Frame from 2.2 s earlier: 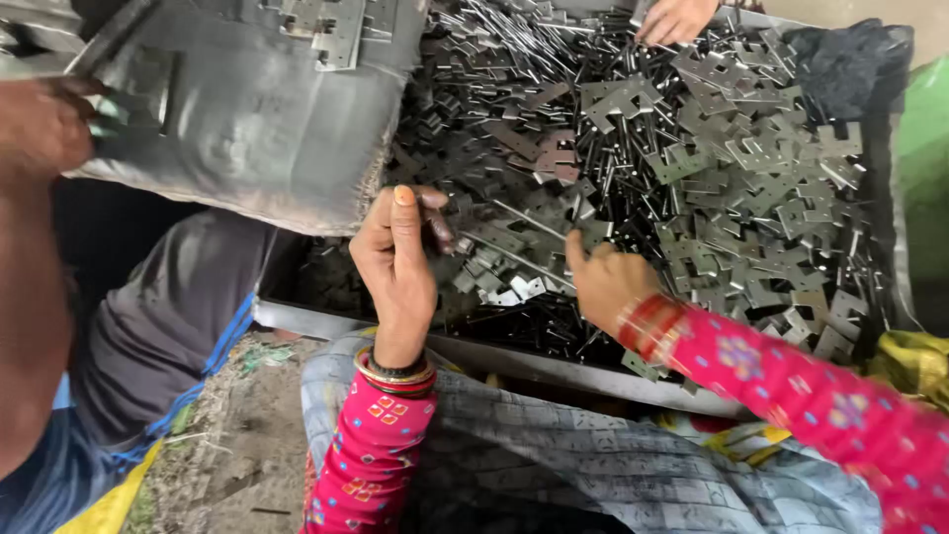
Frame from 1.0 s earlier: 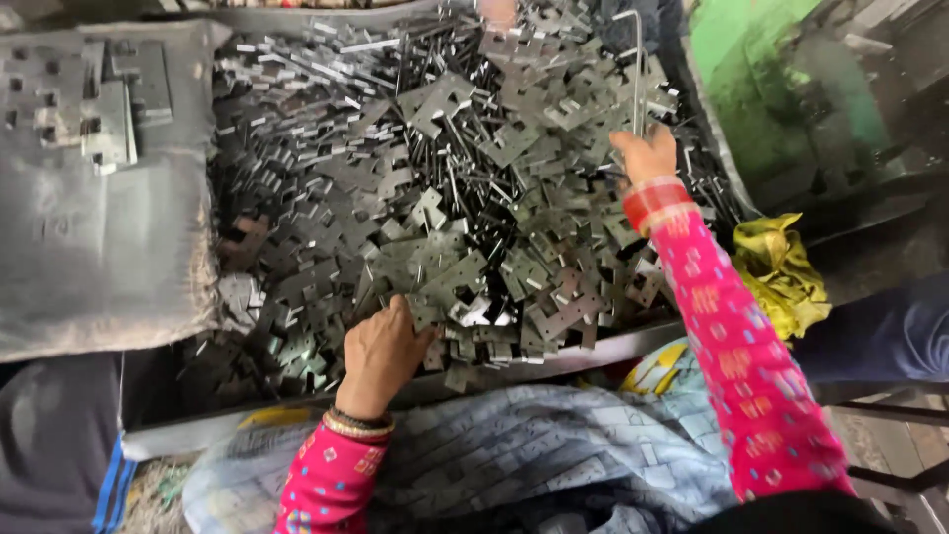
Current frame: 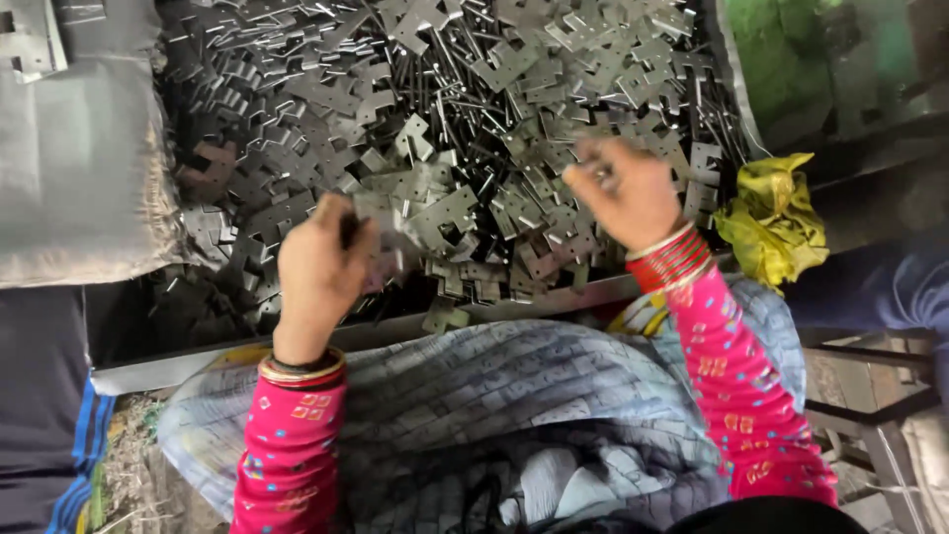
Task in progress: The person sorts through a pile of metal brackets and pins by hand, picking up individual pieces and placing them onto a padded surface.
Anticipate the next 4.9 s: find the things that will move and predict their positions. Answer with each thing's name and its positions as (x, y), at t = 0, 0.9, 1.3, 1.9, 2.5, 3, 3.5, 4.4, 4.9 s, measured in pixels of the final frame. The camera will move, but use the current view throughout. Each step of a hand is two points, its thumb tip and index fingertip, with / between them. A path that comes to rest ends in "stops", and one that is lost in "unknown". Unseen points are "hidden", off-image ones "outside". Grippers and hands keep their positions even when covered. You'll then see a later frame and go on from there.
notched steel hinge leaf: hidden hidden (386, 249) (365, 209) (398, 192) (373, 166) outside (5, 155) (5, 155)
notched steel hinge leaf: hidden (572, 195) (702, 198) (533, 155) (554, 229) (387, 173) (264, 165) (39, 150) (39, 150)
notched steel hinge leaf: hidden hidden hidden hidden hidden hidden (520, 154) (588, 212) (522, 162)
left hand: (371, 222)/(350, 219) (456, 326)/(408, 313) (370, 243)/(356, 237) (368, 225)/(360, 227) (384, 213)/(373, 168) (355, 219)/(358, 187) (0, 126)/outside (429, 232)/(425, 200) (451, 225)/(438, 207)
right hand: (568, 174)/(581, 146) (587, 192)/(592, 186) (762, 161)/(737, 171) (517, 176)/(541, 168) (547, 198)/(531, 191) (465, 196)/(485, 169) (505, 177)/(522, 161) (583, 192)/(563, 183) (501, 207)/(513, 184)

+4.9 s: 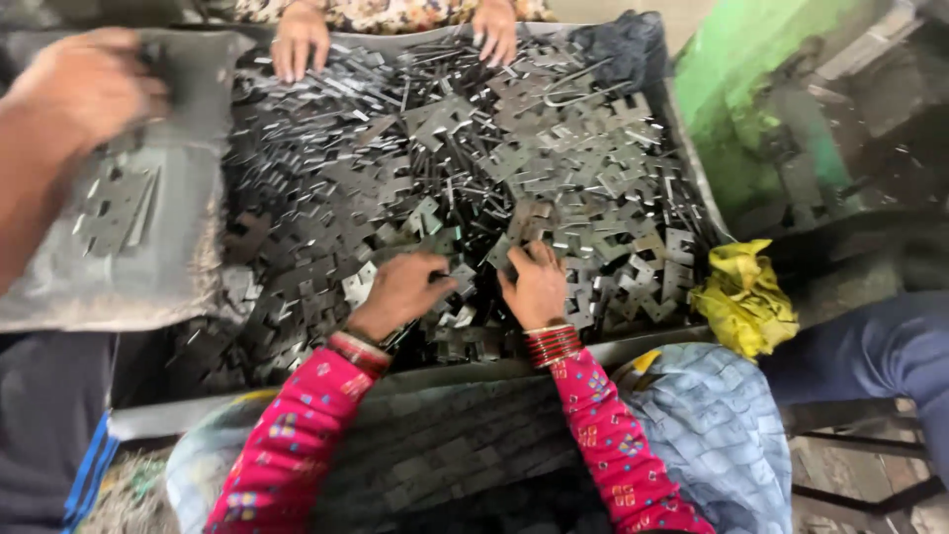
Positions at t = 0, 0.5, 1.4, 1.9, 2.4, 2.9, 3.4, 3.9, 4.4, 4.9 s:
notched steel hinge leaf: (452, 274) (403, 224) (423, 246) (427, 248) (114, 172) (108, 194) (102, 215) stops
notched steel hinge leaf: (519, 237) (575, 273) (435, 256) (435, 246) (123, 166) (124, 188) (126, 209) stops
notched steel hinge leaf: hidden hidden (520, 234) (527, 243) (546, 283) (588, 266) (570, 277) (466, 285) (548, 298) (422, 224)
notched steel hinge leaf: hidden hidden hidden hidden hidden hidden hidden (387, 221) (397, 222) (414, 230)
left hand: (457, 286)/(446, 271) (400, 221)/(408, 215) (419, 264)/(429, 248) (405, 277)/(408, 245) (106, 212)/(100, 208) (125, 163)/(105, 139) (420, 250)/(403, 235) (389, 191)/(379, 193) (401, 214)/(404, 200) (414, 252)/(413, 225)
right hand: (500, 274)/(511, 254) (590, 249)/(577, 245) (505, 262)/(532, 239) (556, 233)/(566, 242) (581, 262)/(580, 260) (588, 260)/(584, 246) (551, 272)/(543, 252) (468, 290)/(473, 281) (567, 264)/(555, 259) (499, 281)/(516, 254)

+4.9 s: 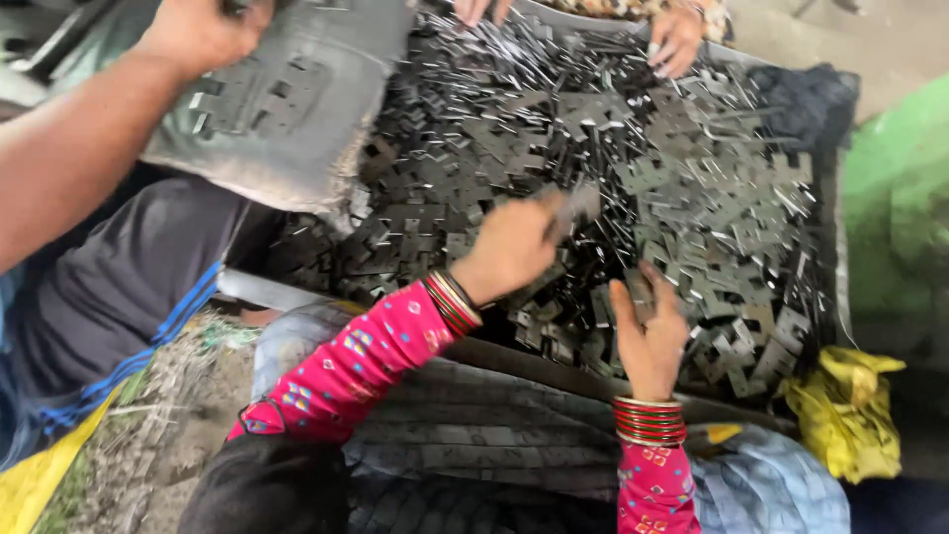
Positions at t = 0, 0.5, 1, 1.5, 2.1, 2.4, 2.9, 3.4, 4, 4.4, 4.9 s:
notched steel hinge leaf: (578, 205) (312, 38) (567, 238) (346, 41) (239, 101) (239, 101) (239, 101) (239, 101) (239, 101) (239, 101) hidden
notched steel hinge leaf: (571, 208) (305, 41) (558, 238) (338, 42) (220, 98) (220, 98) (220, 98) (220, 98) (220, 98) (220, 98) hidden
notched steel hinge leaf: hidden (626, 292) (623, 287) (623, 284) (632, 285) (628, 300) (617, 297) (706, 276) (575, 302) (564, 294) (658, 320)
notched steel hinge leaf: hidden hidden hidden hidden hidden hidden (552, 283) (544, 197) (567, 214) stops
left hand: (549, 230)/(559, 204) (304, 73)/(299, 40) (531, 250)/(560, 228) (343, 75)/(342, 45) (437, 90)/(421, 78) (537, 250)/(533, 224) (553, 297)/(540, 275) (530, 196)/(527, 156) (556, 212)/(562, 203) (558, 222)/(560, 215) (563, 213)/(567, 204)
right hand: (618, 288)/(642, 268) (604, 300)/(629, 286) (606, 298)/(632, 295) (602, 300)/(620, 295) (616, 293)/(629, 285) (686, 285)/(692, 283) (656, 315)/(658, 302) (712, 327)/(726, 294) (569, 321)/(583, 300) (561, 308)/(572, 290) (708, 293)/(679, 298)

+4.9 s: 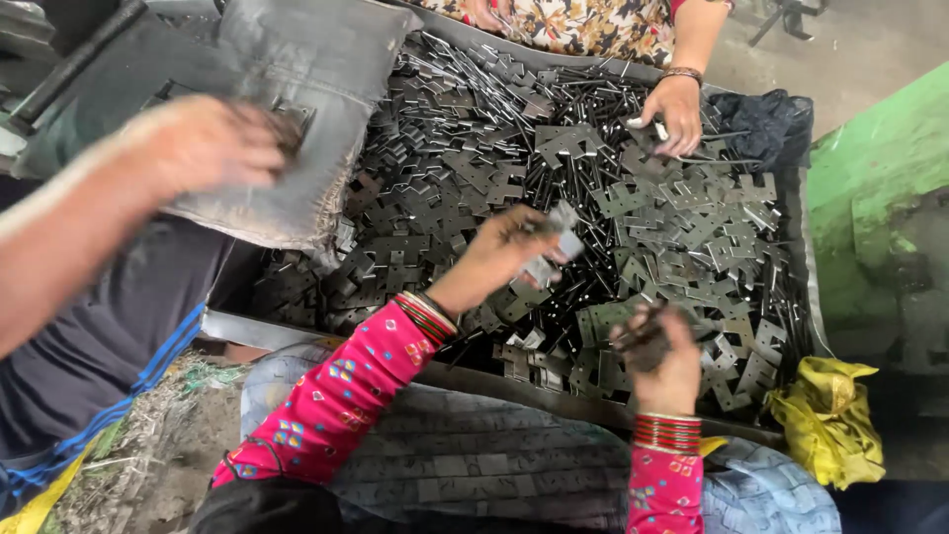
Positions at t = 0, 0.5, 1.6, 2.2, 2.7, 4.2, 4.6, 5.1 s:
notched steel hinge leaf: (648, 337) (553, 230) hidden (252, 147) hidden hidden hidden hidden
notched steel hinge leaf: (549, 242) (545, 235) hidden (238, 145) hidden hidden hidden hidden
notched steel hinge leaf: hidden hidden (647, 304) (632, 304) (572, 295) (412, 106) (352, 122) (287, 139)
notched steel hinge leaf: hidden hidden (525, 227) (540, 231) (545, 206) (405, 109) (335, 122) (258, 136)
notched steel hinge leaf: hidden hidden hidden hidden hidden (624, 318) (617, 326) (758, 371)
left hand: (550, 237)/(554, 229) (528, 260)/(533, 244) (521, 268)/(526, 254) (539, 247)/(534, 238) (545, 199)/(552, 205) (387, 146)/(391, 133) (299, 127)/(276, 94) (555, 320)/(535, 284)
right hand: (693, 308)/(666, 314) (590, 306)/(592, 296) (691, 300)/(685, 304) (626, 296)/(611, 290) (558, 307)/(576, 292) (600, 342)/(616, 322) (646, 321)/(652, 314) (759, 363)/(749, 334)

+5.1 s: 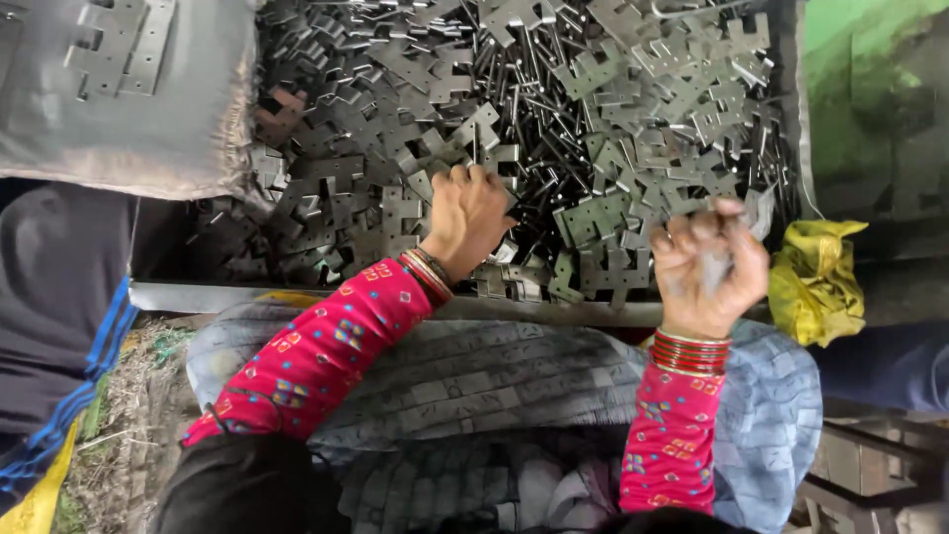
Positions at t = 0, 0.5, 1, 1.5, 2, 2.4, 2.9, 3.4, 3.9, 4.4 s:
notched steel hinge leaf: (734, 245) (558, 267) (662, 247) (563, 230) (469, 116) (310, 91) (91, 57) (91, 57) (91, 57) hidden
notched steel hinge leaf: hidden (501, 177) (446, 95) (548, 229) (445, 127) (271, 110) (18, 85) (18, 85) (18, 85) hidden
notched steel hinge leaf: hidden hidden hidden hidden (479, 282) (482, 281) (486, 285) (532, 214) (670, 218) (585, 217)
notched steel hinge leaf: hidden hidden hidden hidden hidden hidden hidden hidden (490, 133) (467, 122)
left hand: (513, 224)/(486, 188) (509, 199)/(495, 154) (420, 49)/(456, 54) (537, 254)/(545, 226) (439, 149)/(444, 118) (64, 46)/(69, 35) (275, 28)/(254, 16) (456, 183)/(456, 169) (498, 153)/(479, 132) (466, 109)/(476, 110)
right hand: (734, 236)/(723, 205) (565, 290)/(561, 261) (650, 231)/(641, 224) (579, 229)/(555, 219) (487, 289)/(499, 259) (495, 296)/(507, 265) (492, 309)/(495, 273) (555, 225)/(556, 221) (717, 196)/(637, 184) (560, 236)/(589, 208)

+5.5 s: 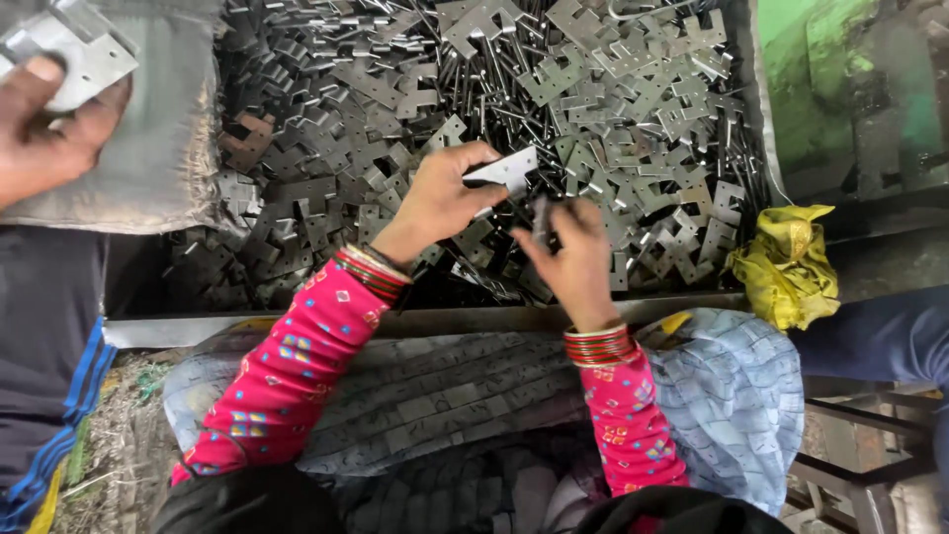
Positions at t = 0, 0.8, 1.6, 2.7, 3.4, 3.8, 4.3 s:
notched steel hinge leaf: (543, 220) (555, 212) (316, 48) (94, 108) stops
notched steel hinge leaf: (504, 171) (544, 211) (297, 55) (55, 118) stops
notched steel hinge leaf: hidden hidden (499, 216) (540, 277) (647, 203) (570, 173) (636, 208)
notched steel hinge leaf: hidden hidden hidden (479, 179) (451, 156) (442, 137) (463, 153)
left hand: (502, 191)/(501, 174) (529, 254)/(535, 220) (328, 92)/(322, 42) (479, 229)/(490, 198) (421, 106)/(426, 122) (445, 121)/(453, 128) (461, 125)/(475, 138)
right hand: (522, 230)/(548, 214) (571, 214)/(537, 213) (504, 240)/(513, 226) (528, 303)/(555, 274) (647, 244)/(653, 222) (561, 161)/(563, 152) (662, 173)/(650, 182)

